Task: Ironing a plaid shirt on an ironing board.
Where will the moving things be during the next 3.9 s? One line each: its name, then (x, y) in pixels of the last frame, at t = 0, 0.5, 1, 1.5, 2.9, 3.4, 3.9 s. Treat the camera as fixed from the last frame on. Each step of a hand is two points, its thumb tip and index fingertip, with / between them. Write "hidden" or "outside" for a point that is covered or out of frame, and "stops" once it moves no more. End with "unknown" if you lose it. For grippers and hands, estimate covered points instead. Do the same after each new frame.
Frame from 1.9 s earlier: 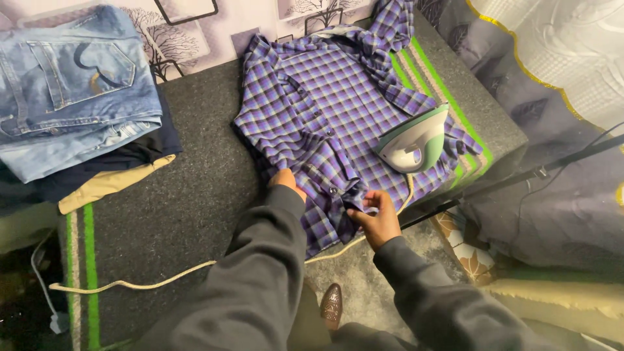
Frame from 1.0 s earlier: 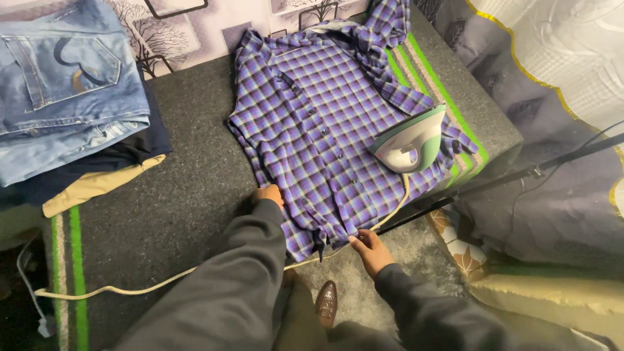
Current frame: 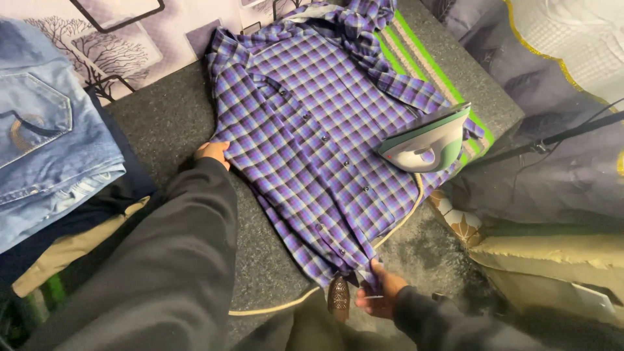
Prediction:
left hand: (228, 140)/(219, 141) (281, 187)/(268, 189) (314, 243)/(313, 245) (301, 253)/(291, 258) (265, 110)/(251, 82) (257, 82)/(258, 76) (230, 82)/(236, 76)
right hand: (374, 267)/(370, 279) (347, 240)/(360, 229) (353, 241)/(355, 238) (357, 249)/(364, 236) (287, 232)/(307, 188) stops

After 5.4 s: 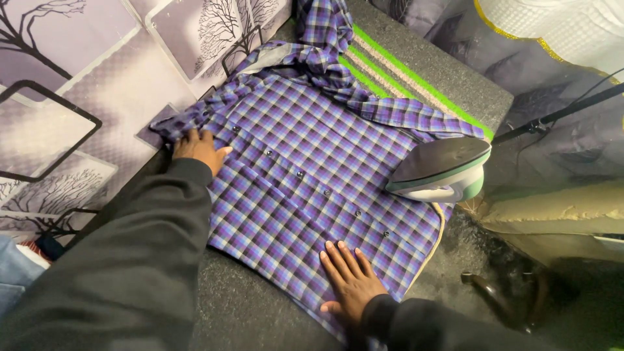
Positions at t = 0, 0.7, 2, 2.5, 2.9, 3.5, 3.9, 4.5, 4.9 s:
purple plaid shirt: (317, 171) (329, 176) (340, 184) (332, 196) (328, 192) stops
white and green corded iron: (443, 172) (443, 172) (390, 293) (334, 278) (309, 255) (364, 302) (338, 296) (319, 251) (324, 291)
left hand: (228, 149)/(210, 137) (335, 286)/(303, 262) (361, 332)/(345, 339) (361, 341)/(352, 347) (362, 344)/(355, 348) (297, 279)/(276, 260) (276, 229)/(254, 202) (248, 217)/(230, 193) (220, 281)/(194, 262)
right hand: (319, 311)/(325, 254) (344, 290)/(339, 260) (379, 280)/(391, 277) (316, 270)/(335, 270) (290, 244)/(308, 244) (359, 290)/(370, 294) (332, 288)/(342, 290) (316, 229)/(322, 246) (313, 277)/(318, 290)

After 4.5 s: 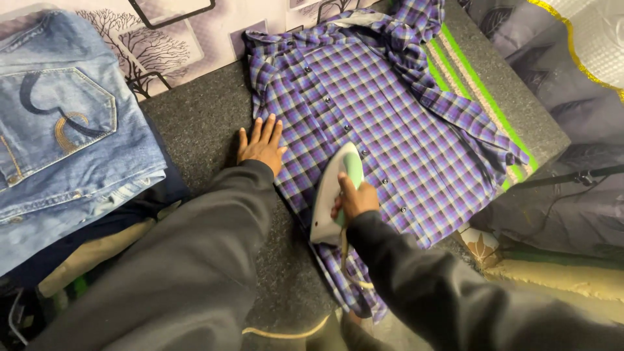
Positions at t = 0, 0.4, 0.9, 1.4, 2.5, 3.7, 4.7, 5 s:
white and green corded iron: (338, 195) (330, 227) (297, 184) (279, 138) (277, 114) (293, 170) (321, 193) (323, 217)
left hand: (285, 147)/(279, 121) (239, 191)/(225, 165) (224, 206)/(220, 191) (231, 212)/(225, 192) (254, 239)/(224, 181) (256, 251)/(227, 186) (250, 252)/(219, 187) (251, 249)/(221, 185)
right hand: (344, 175)/(342, 194) (326, 211)/(324, 227) (294, 158)/(296, 175) (271, 112)/(277, 133) (268, 93)/(274, 117) (286, 148)/(295, 170) (318, 174)/(320, 196) (322, 199)/(321, 218)

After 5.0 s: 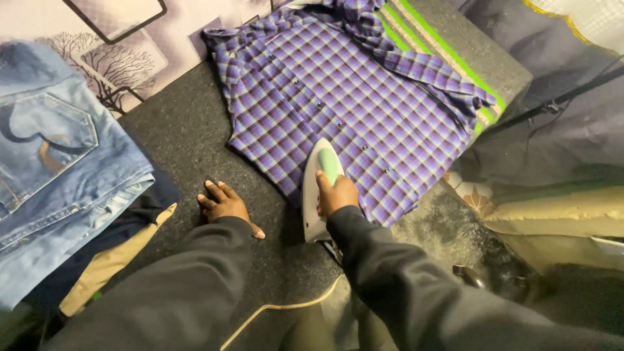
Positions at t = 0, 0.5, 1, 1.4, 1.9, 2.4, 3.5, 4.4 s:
white and green corded iron: (324, 188) (344, 209) (365, 232) (292, 211) (273, 187) (274, 178) (244, 114) (298, 187)
left hand: (261, 235)/(219, 180) (308, 193)/(301, 161) (314, 202)/(303, 163) (234, 161)/(230, 138) (218, 149)/(215, 130) (219, 151)/(218, 135) (213, 165)/(215, 149) (265, 162)/(254, 133)
right hand: (318, 170)/(322, 189) (345, 196)/(343, 218) (368, 216)/(366, 235) (285, 200)/(293, 215) (262, 174)/(278, 189) (264, 163)/(279, 183) (236, 93)/(252, 114) (293, 167)/(300, 187)

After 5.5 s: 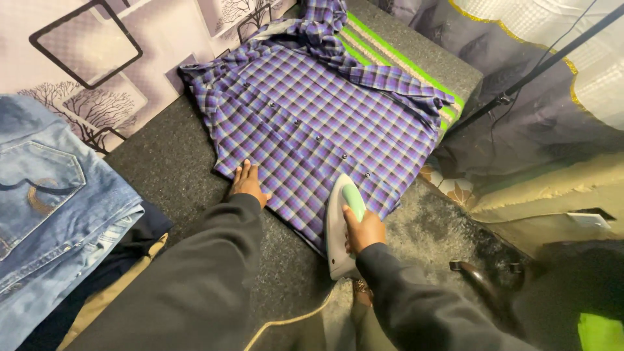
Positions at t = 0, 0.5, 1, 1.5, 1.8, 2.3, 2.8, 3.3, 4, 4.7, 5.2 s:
purple plaid shirt: (322, 127) (322, 127) (322, 127) (322, 127) (322, 127) (322, 127) (322, 127) (322, 127) (337, 118) (326, 111) (322, 118)
white and green corded iron: (346, 224) (249, 191) (190, 211) (198, 221) (174, 197) (193, 183) (193, 190) stops
left hand: (267, 192)/(252, 163) (215, 227)/(215, 225) (221, 254)/(213, 251) (233, 257)/(219, 258) (226, 242)/(200, 242) (198, 181)/(181, 191) (333, 228)/(331, 229) (314, 226)/(330, 228) (351, 219)/(351, 216) (355, 267)/(357, 258) (338, 284)/(327, 285)
right hand: (344, 203)/(348, 224) (250, 212)/(251, 216) (208, 258)/(202, 244) (270, 260)/(262, 242) (318, 253)/(310, 236) (331, 244)/(329, 227) (354, 244)/(334, 223) (367, 213)/(360, 206) (382, 235)/(361, 230) (351, 209)/(350, 223) (371, 232)/(370, 231)

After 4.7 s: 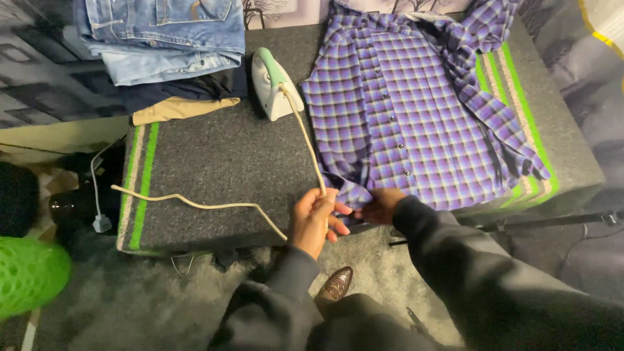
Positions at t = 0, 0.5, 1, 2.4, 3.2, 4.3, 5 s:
purple plaid shirt: (409, 112) (402, 118) (398, 114) (391, 103) (400, 101) (400, 121) (414, 89)
white and green corded iron: (275, 85) (275, 85) (270, 85) (251, 109) (260, 105) stops
left hand: (331, 194)/(337, 196) (314, 229)/(307, 228) (270, 63)/(253, 62) (264, 150)/(260, 138) (291, 176)/(276, 168) (362, 180)/(347, 175) (415, 120)/(406, 136)
right hand: (369, 193)/(360, 203) (371, 227)/(372, 229) (360, 222)/(360, 225) (264, 237)/(262, 233) (353, 218)/(350, 221) (512, 138)/(516, 136) (504, 111)/(508, 113)

